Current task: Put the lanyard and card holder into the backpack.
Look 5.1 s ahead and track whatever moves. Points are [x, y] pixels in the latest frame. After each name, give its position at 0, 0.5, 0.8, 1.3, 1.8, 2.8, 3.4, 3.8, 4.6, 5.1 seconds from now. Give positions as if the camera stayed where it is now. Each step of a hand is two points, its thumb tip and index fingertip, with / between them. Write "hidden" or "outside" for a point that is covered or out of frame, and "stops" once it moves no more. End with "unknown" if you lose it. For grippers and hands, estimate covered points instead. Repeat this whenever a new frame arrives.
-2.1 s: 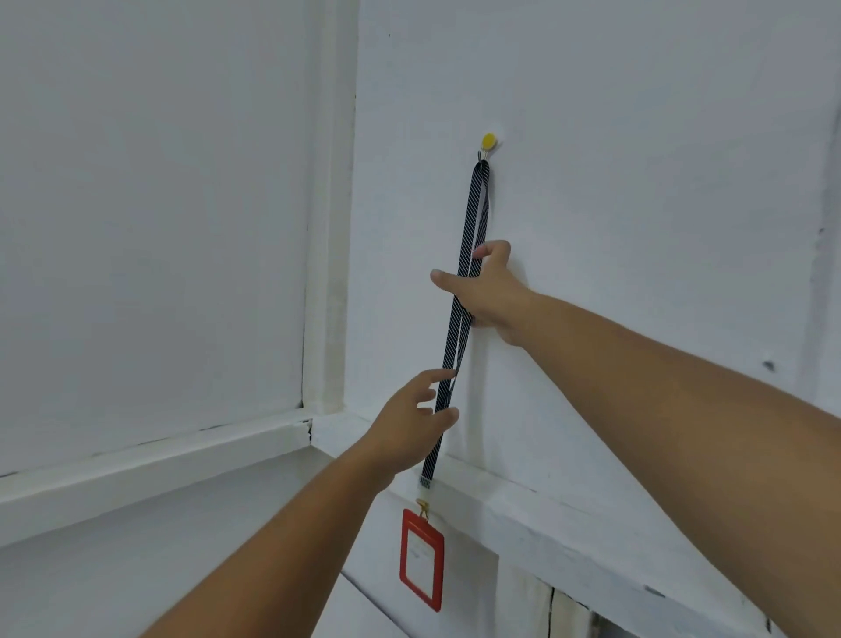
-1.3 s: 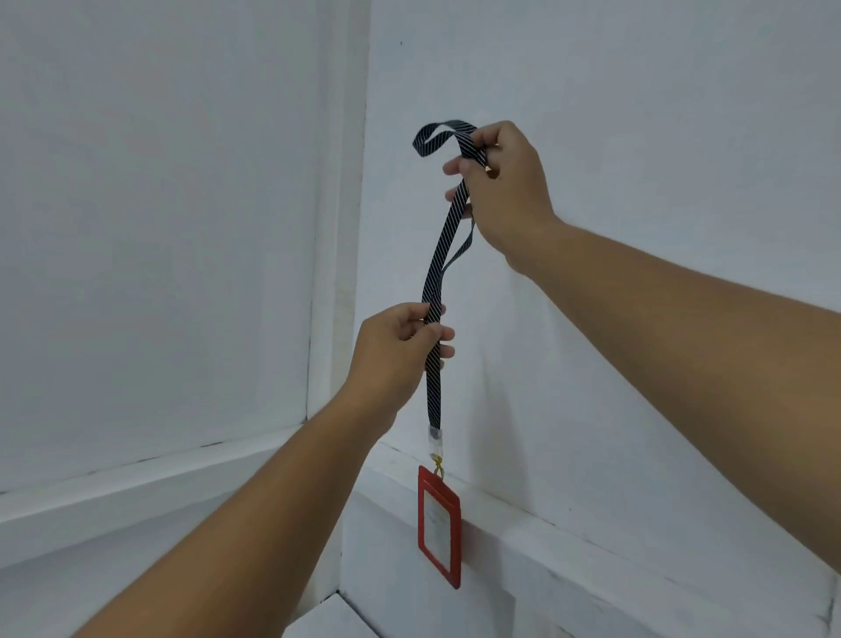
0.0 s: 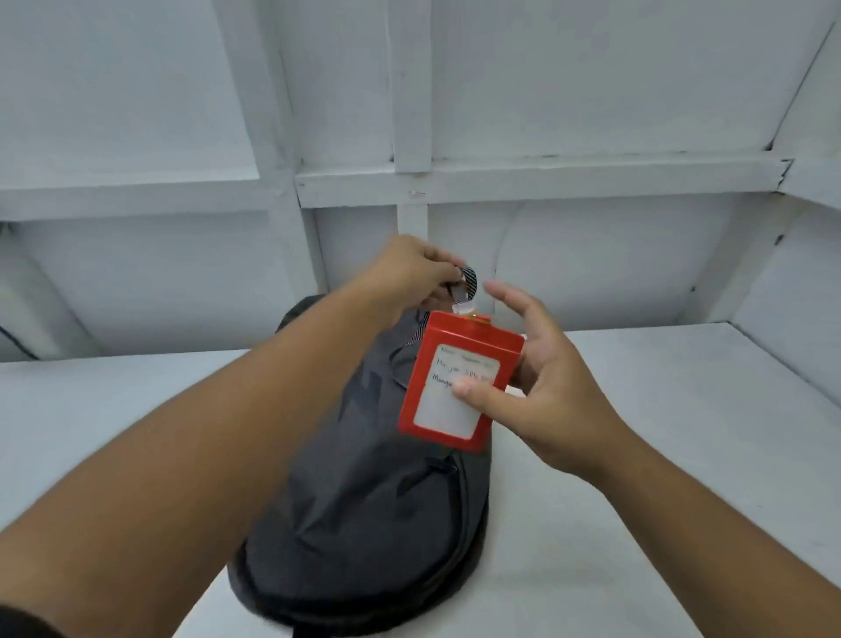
red card holder with striped lanyard: [460, 381] [432, 334] [445, 332] [423, 219] [409, 237] [377, 322] [311, 225] [348, 302] [345, 328] [396, 411]
left hand: [455, 274]/[461, 274] [416, 311]/[410, 314] [431, 313]/[423, 307] [402, 218]/[405, 222] [397, 231]/[386, 215] [315, 326]/[320, 300] [275, 225]/[257, 207] [316, 307]/[299, 311] [314, 343]/[310, 343] [345, 426]/[347, 405]
right hand: [451, 384]/[481, 295] [391, 322]/[393, 319] [433, 307]/[416, 320] [444, 302]/[421, 329] [399, 323]/[365, 390] [374, 270]/[416, 302] [358, 365]/[340, 396] [327, 284]/[365, 336] [338, 357]/[311, 348] [373, 409]/[354, 419]

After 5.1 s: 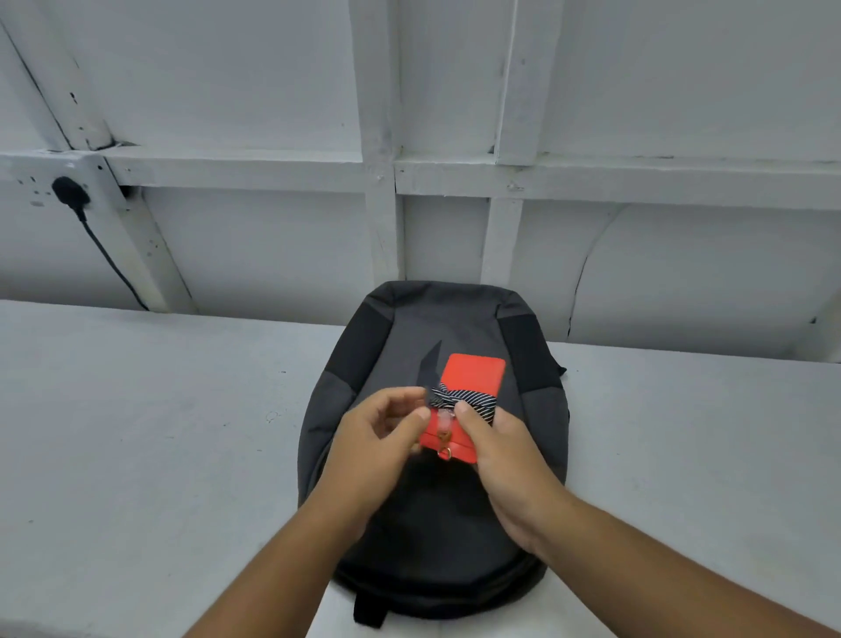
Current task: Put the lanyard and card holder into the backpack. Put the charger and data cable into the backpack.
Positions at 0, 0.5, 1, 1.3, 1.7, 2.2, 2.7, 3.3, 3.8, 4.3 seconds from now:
red card holder with striped lanyard: [464, 405] [452, 454] [425, 515] [403, 509] [422, 485] [466, 424] hidden hidden hidden hidden
dark grey backpack: [431, 460] [431, 460] [431, 460] [427, 431] [421, 453] [421, 452] [439, 467] [414, 449] [417, 442] [434, 505]
left hand: [429, 413]/[431, 392] [424, 456]/[435, 461] [386, 507]/[394, 528] [371, 513]/[381, 527] [391, 484]/[399, 501] [452, 403]/[441, 391] [413, 475]/[426, 481] [390, 490]/[412, 481] [390, 532]/[408, 525] [512, 467]/[517, 431]
right hand: [458, 400]/[436, 407] [451, 459]/[446, 465] [500, 418]/[489, 441] [445, 594]/[424, 554] [454, 334]/[438, 341] [471, 315]/[450, 321] [486, 392]/[466, 384] [470, 496]/[450, 478] [455, 587]/[440, 546] [549, 476]/[540, 436]

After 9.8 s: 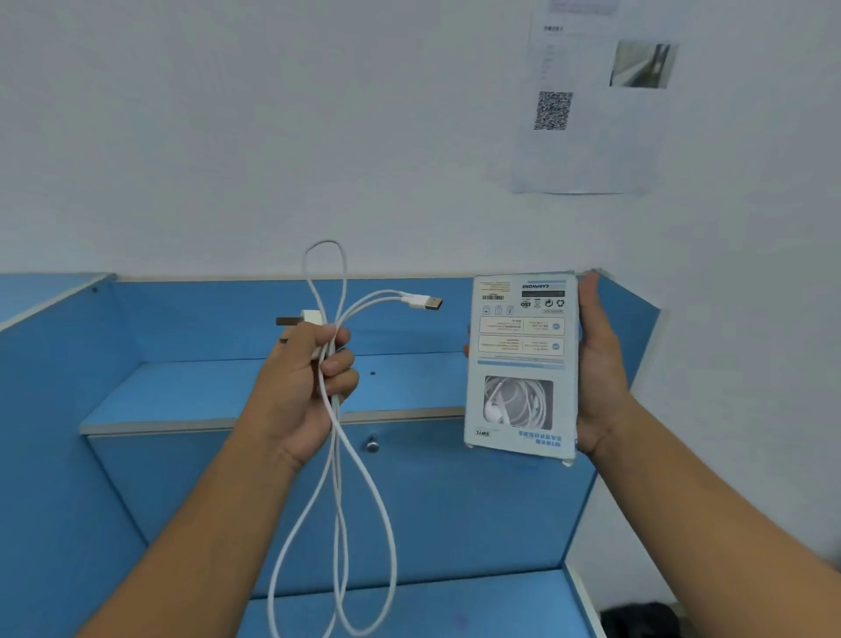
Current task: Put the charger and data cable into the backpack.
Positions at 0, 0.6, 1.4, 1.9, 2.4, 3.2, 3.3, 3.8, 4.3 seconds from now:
white three-pin charger: [310, 324] [488, 311] hidden hidden hidden hidden hidden hidden hidden
white USB data cable: [335, 441] [489, 436] hidden hidden hidden hidden hidden hidden hidden
light blue earphone box: [523, 366] [699, 421] hidden hidden hidden hidden hidden hidden hidden
left hand: [337, 330]/[327, 334] [512, 325]/[498, 323] unknown
right hand: [583, 275]/[489, 300] [832, 335]/[672, 333] unknown

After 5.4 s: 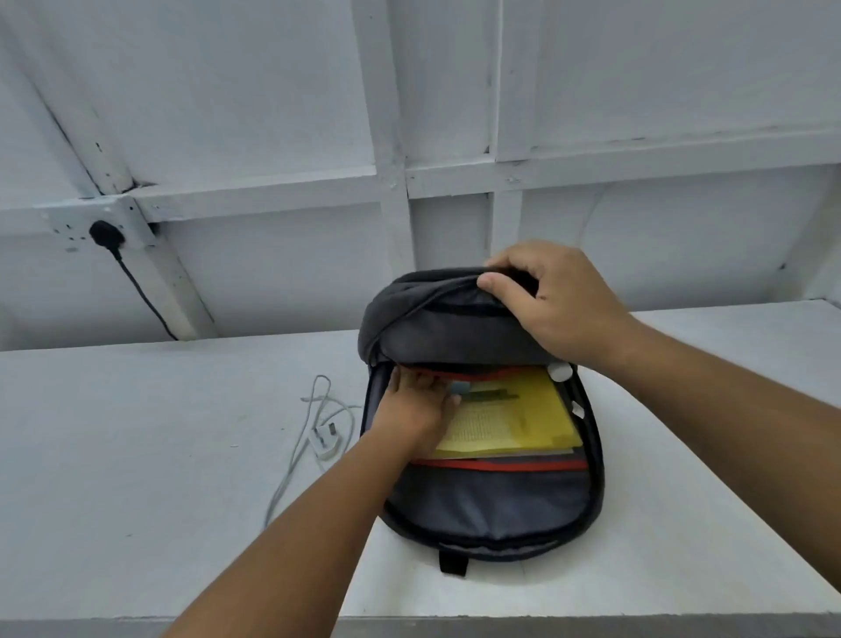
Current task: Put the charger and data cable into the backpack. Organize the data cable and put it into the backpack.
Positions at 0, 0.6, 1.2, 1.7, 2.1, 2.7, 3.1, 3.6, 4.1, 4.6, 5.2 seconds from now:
white USB data cable: [305, 447] [305, 447] [305, 447] [290, 461] [264, 459] [220, 444] [248, 474] [145, 413] [131, 472] [126, 435] [102, 362]
left hand: [451, 395]/[448, 374] [445, 471]/[434, 432] [434, 497]/[431, 469] [337, 439]/[345, 443] [333, 419]/[332, 430] [274, 365]/[279, 371] [254, 369]/[244, 392] [149, 295]/[166, 290] [223, 326]/[261, 313] [189, 409]/[170, 465] [167, 317]/[201, 342]
right hand: [483, 273]/[481, 282] [495, 529]/[478, 494] [475, 534]/[465, 500] [474, 531]/[464, 498] [448, 540]/[446, 489] [282, 394]/[283, 417] [275, 361]/[274, 377] [250, 400]/[252, 428] [234, 476]/[243, 482] [230, 413]/[277, 420] [204, 448]/[212, 470]

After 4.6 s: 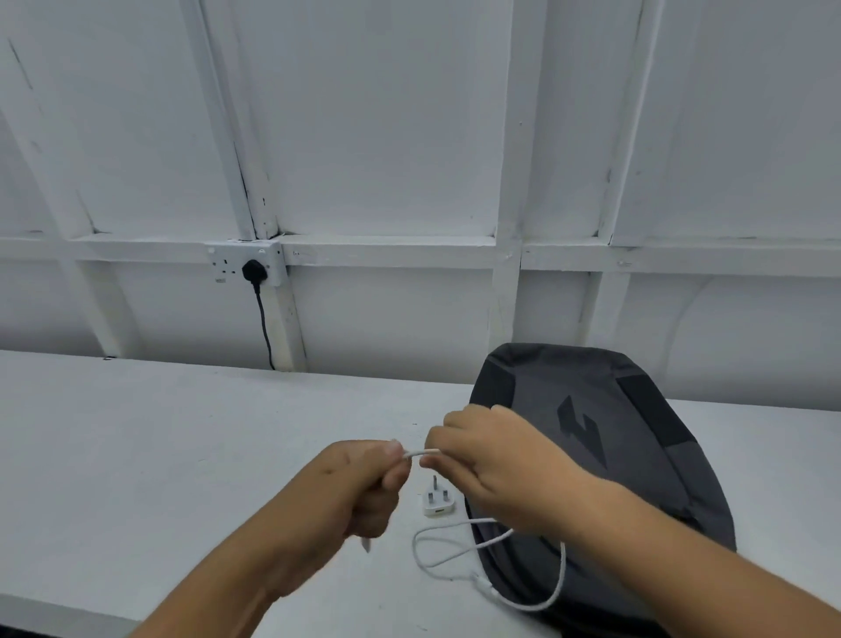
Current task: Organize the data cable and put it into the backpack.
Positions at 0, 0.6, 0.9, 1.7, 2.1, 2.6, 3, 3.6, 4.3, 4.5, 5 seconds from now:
white USB data cable: [423, 454] [383, 392] [434, 442] [427, 422] [399, 389] [397, 483] [407, 480] [377, 381] [409, 492] [399, 471] [356, 357]
left hand: [402, 439]/[381, 488] [382, 355]/[405, 381] [407, 445]/[390, 493] [410, 357]/[435, 395] [408, 348]/[416, 368] [397, 458]/[366, 510] [392, 417]/[376, 481] [340, 327]/[380, 321] [385, 513]/[369, 566] [387, 462]/[408, 515] [334, 313]/[388, 323]
right hand: [421, 449]/[444, 462] [387, 477]/[388, 501] [446, 420]/[449, 430] [435, 481]/[402, 500] [416, 475]/[393, 476] [412, 459]/[432, 470] [428, 478]/[399, 512] [408, 508]/[363, 494] [495, 374]/[522, 405] [464, 393]/[486, 425] [392, 502]/[398, 525]

